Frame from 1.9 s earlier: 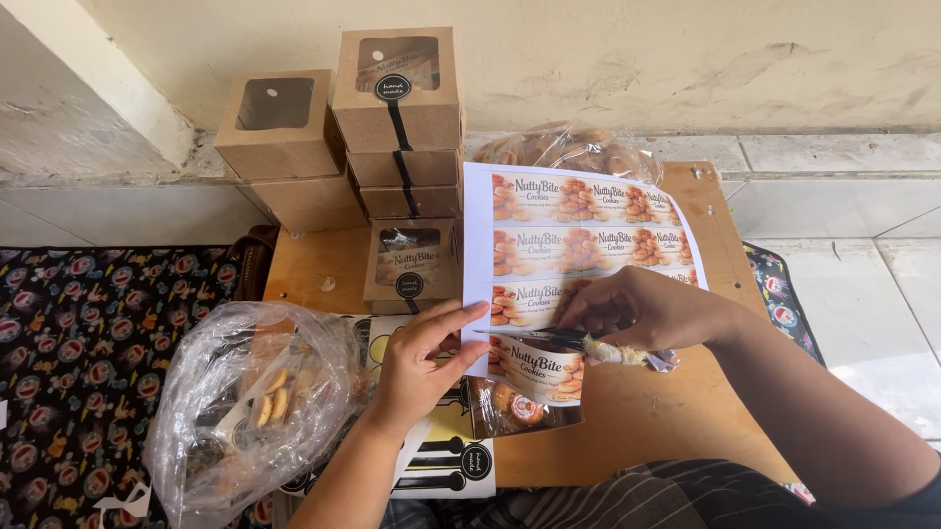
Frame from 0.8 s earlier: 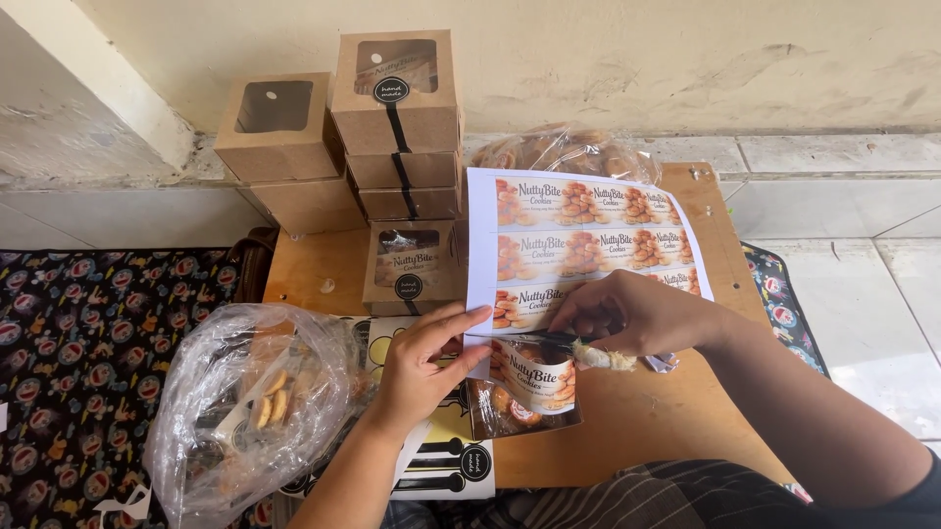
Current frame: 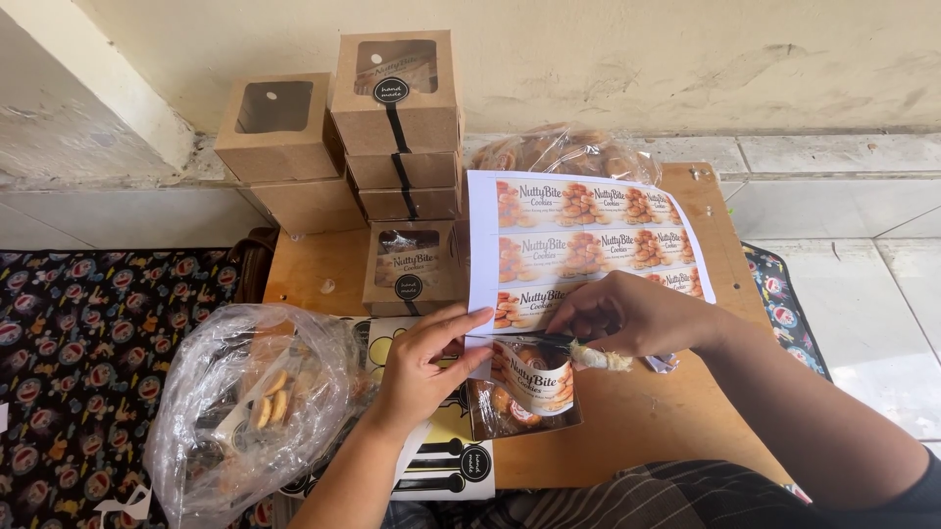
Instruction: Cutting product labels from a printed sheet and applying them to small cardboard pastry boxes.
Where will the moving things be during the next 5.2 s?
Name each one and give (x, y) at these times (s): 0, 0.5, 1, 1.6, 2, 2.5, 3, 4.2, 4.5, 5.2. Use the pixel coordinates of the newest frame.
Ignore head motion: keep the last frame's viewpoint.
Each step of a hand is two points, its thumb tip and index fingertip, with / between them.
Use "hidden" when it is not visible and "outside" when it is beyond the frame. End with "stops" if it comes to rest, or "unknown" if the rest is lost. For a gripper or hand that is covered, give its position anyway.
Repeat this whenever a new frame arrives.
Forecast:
printed label sheet: (584, 256) (578, 254) (579, 263) (592, 324) (601, 303) (762, 272) (701, 298) (724, 277) stops
single NuttyBite label: (532, 379) (535, 373) (502, 401) (485, 409) (482, 413) (491, 412) (519, 371) (554, 321) (567, 340) (549, 328)
scissors with wrapped handle: (556, 344) (562, 342) (700, 234) (632, 234) (655, 235) (832, 217) (742, 222) (635, 271) (636, 289) (650, 284)
white paper offcut: hidden hidden hidden hidden hidden hidden hidden (523, 354) (541, 384) (623, 306)
left hand: (488, 350)/(487, 307) (487, 353)/(483, 304) (454, 365)/(463, 318) (446, 361)/(456, 319) (445, 364)/(454, 315) (458, 361)/(461, 334) (465, 356)/(457, 335) (505, 364)/(500, 322) (530, 378)/(522, 320) (590, 337)/(564, 316)
right hand: (577, 356)/(555, 335) (578, 359)/(554, 330) (676, 271)/(690, 175) (651, 244)/(610, 203) (641, 261)/(623, 217) (844, 241)/(833, 198) (745, 248)/(767, 223) (599, 301)/(603, 253) (603, 320)/(602, 271) (626, 319)/(624, 274)

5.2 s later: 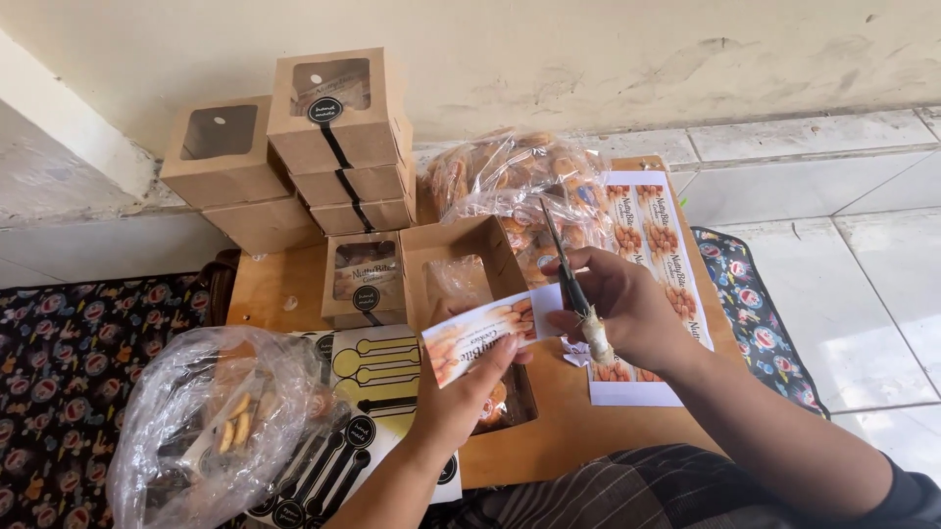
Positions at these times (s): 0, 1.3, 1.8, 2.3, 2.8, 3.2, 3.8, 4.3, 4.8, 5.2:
single NuttyBite label: (479, 336) (417, 317) (422, 319) stops
scissors with wrapped handle: (573, 287) (521, 343) stops
white paper offcut: (547, 310) (467, 261) (474, 264) stops
left hand: (514, 342)/(492, 324) (463, 301)/(429, 263) (465, 301)/(437, 264) (465, 298)/(434, 254) stops
right hand: (553, 321)/(550, 279) (507, 381)/(499, 331) (505, 379)/(496, 332) (504, 377)/(494, 334) (504, 377)/(498, 336) stops

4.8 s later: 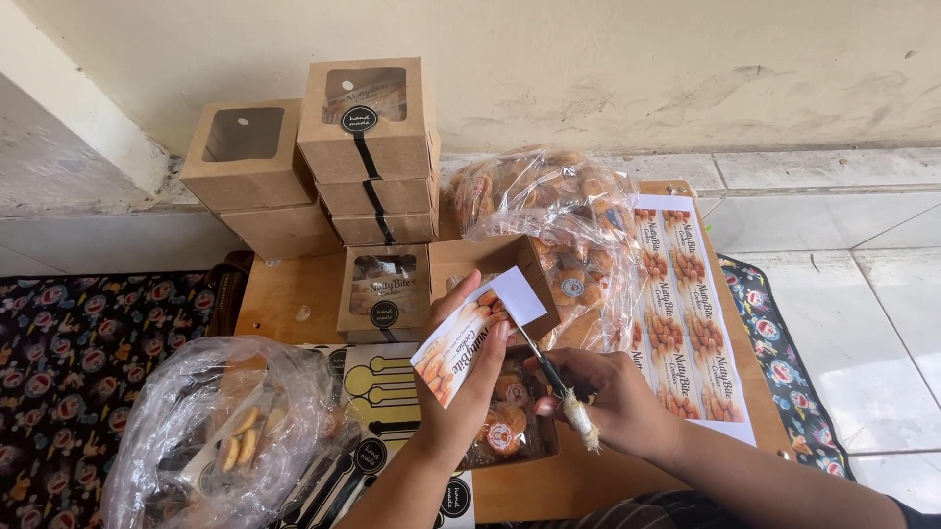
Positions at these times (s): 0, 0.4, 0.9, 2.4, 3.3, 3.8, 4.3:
single NuttyBite label: (462, 348) (463, 347) (468, 348) (472, 350) (476, 351) stops
white paper offcut: (518, 295) (519, 295) (525, 298) (528, 299) (533, 303) stops
left hand: (497, 329)/(474, 278) (499, 328)/(474, 278) (502, 330)/(480, 279) (505, 333)/(485, 285) (513, 337)/(497, 290) stops
right hand: (534, 411)/(530, 369) (534, 409)/(533, 367) (536, 408)/(532, 368) (535, 404)/(535, 366) (535, 402)/(532, 364) (539, 399)/(555, 306) (541, 401)/(554, 319)

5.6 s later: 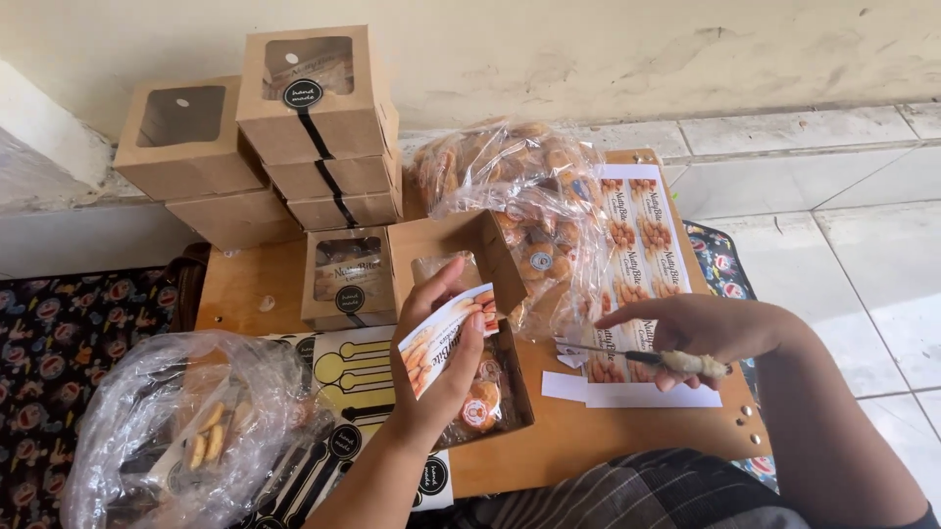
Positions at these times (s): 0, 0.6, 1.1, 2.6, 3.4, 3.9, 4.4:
single NuttyBite label: (445, 338) (462, 289) (498, 287) (458, 347) (451, 354) stops
scissors with wrapped handle: (647, 357) (657, 336) (658, 362) (633, 356) (633, 356) (633, 356) hidden
windowed cardboard pastry box: (488, 382) (488, 382) (488, 382) (488, 382) (488, 382) (488, 382) (469, 381)
left hand: (477, 317)/(456, 264) (487, 315)/(473, 282) (486, 330)/(470, 284) (422, 351)/(424, 357) (431, 358)/(413, 375) (389, 331)/(370, 312) (396, 330)/(376, 304)
right hand: (655, 392)/(596, 332) (673, 351)/(652, 334) (688, 389)/(684, 377) (493, 327)/(486, 333) (488, 356)/(489, 368) (535, 264)/(537, 254) (522, 296)/(514, 259)

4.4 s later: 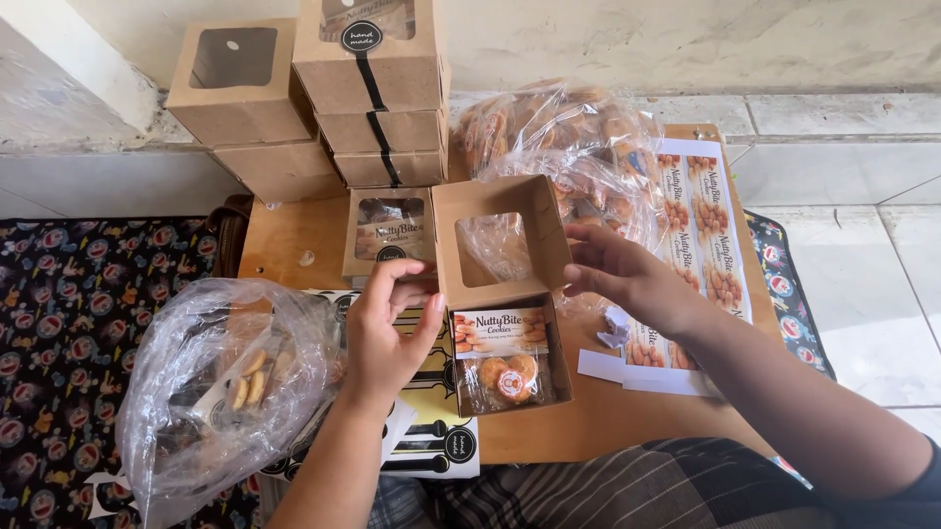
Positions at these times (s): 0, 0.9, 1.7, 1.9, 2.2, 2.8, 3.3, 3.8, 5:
windowed cardboard pastry box: (506, 356) (514, 333) (516, 339) (517, 344) (515, 349) (512, 355) (509, 355) (506, 347) (503, 347)
left hand: (442, 297)/(422, 270) (433, 358)/(465, 260) (427, 351)/(480, 278) (430, 351)/(490, 298) (423, 347)/(488, 303) (414, 324)/(465, 295) (419, 327)/(469, 299) (421, 321)/(463, 291) (472, 332)/(464, 311)
right hand: (571, 273)/(563, 235) (565, 336)/(545, 268) (575, 332)/(551, 281) (570, 333)/(545, 294) (580, 314)/(543, 306) (555, 425)/(505, 345) (544, 426)/(490, 360) (546, 415)/(503, 323) (534, 405)/(488, 354)

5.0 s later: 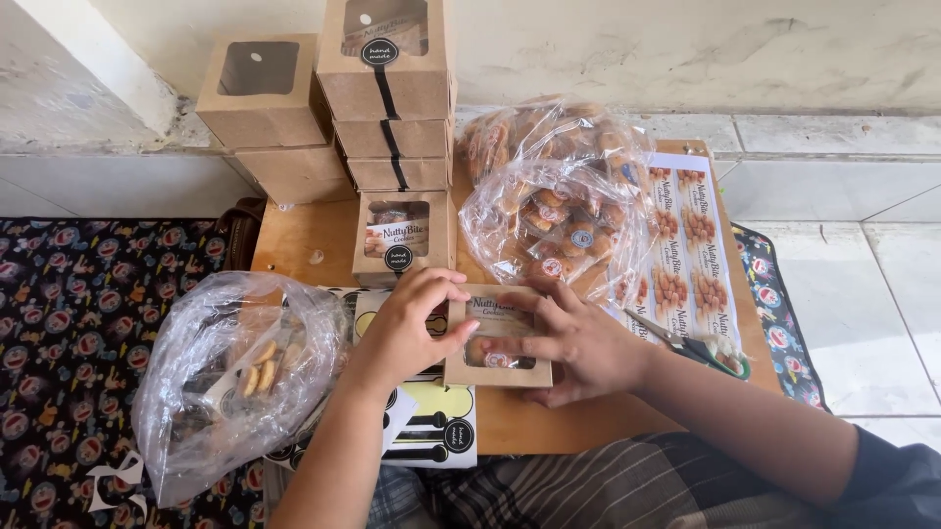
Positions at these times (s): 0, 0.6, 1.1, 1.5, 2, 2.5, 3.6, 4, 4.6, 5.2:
windowed cardboard pastry box: (500, 336) (476, 341) stops
clear plastic bag with a few cookies: (243, 378) (243, 378) (241, 370) (253, 350) (237, 350) (254, 349) stops
yellow sheet of black seal stickers: (426, 397) (426, 397) (399, 349) (402, 349) (406, 353) (398, 368) (388, 390) (509, 232) (494, 293) (493, 313)
full sheet of black seal stickers: hidden (296, 474) (296, 474) (296, 474) (296, 474) (296, 474) (308, 419) (375, 414) (353, 405) (353, 405)
left hand: (471, 325)/(464, 305) (445, 344)/(450, 320) (336, 419)/(305, 365) (328, 379)/(313, 334) (284, 367)/(259, 332) (378, 455)/(319, 354) (314, 423)/(338, 393) (358, 487)/(376, 406) (454, 466)/(492, 397) (478, 356)/(490, 358)
right hand: (528, 398)/(486, 346) (522, 416)/(485, 341) (397, 445)/(363, 437) (393, 468)/(396, 417) (397, 468)/(370, 420) (398, 407)/(394, 396) (438, 409)/(427, 397) (591, 196)/(628, 196) (622, 297)/(620, 301) (620, 276)/(573, 276)

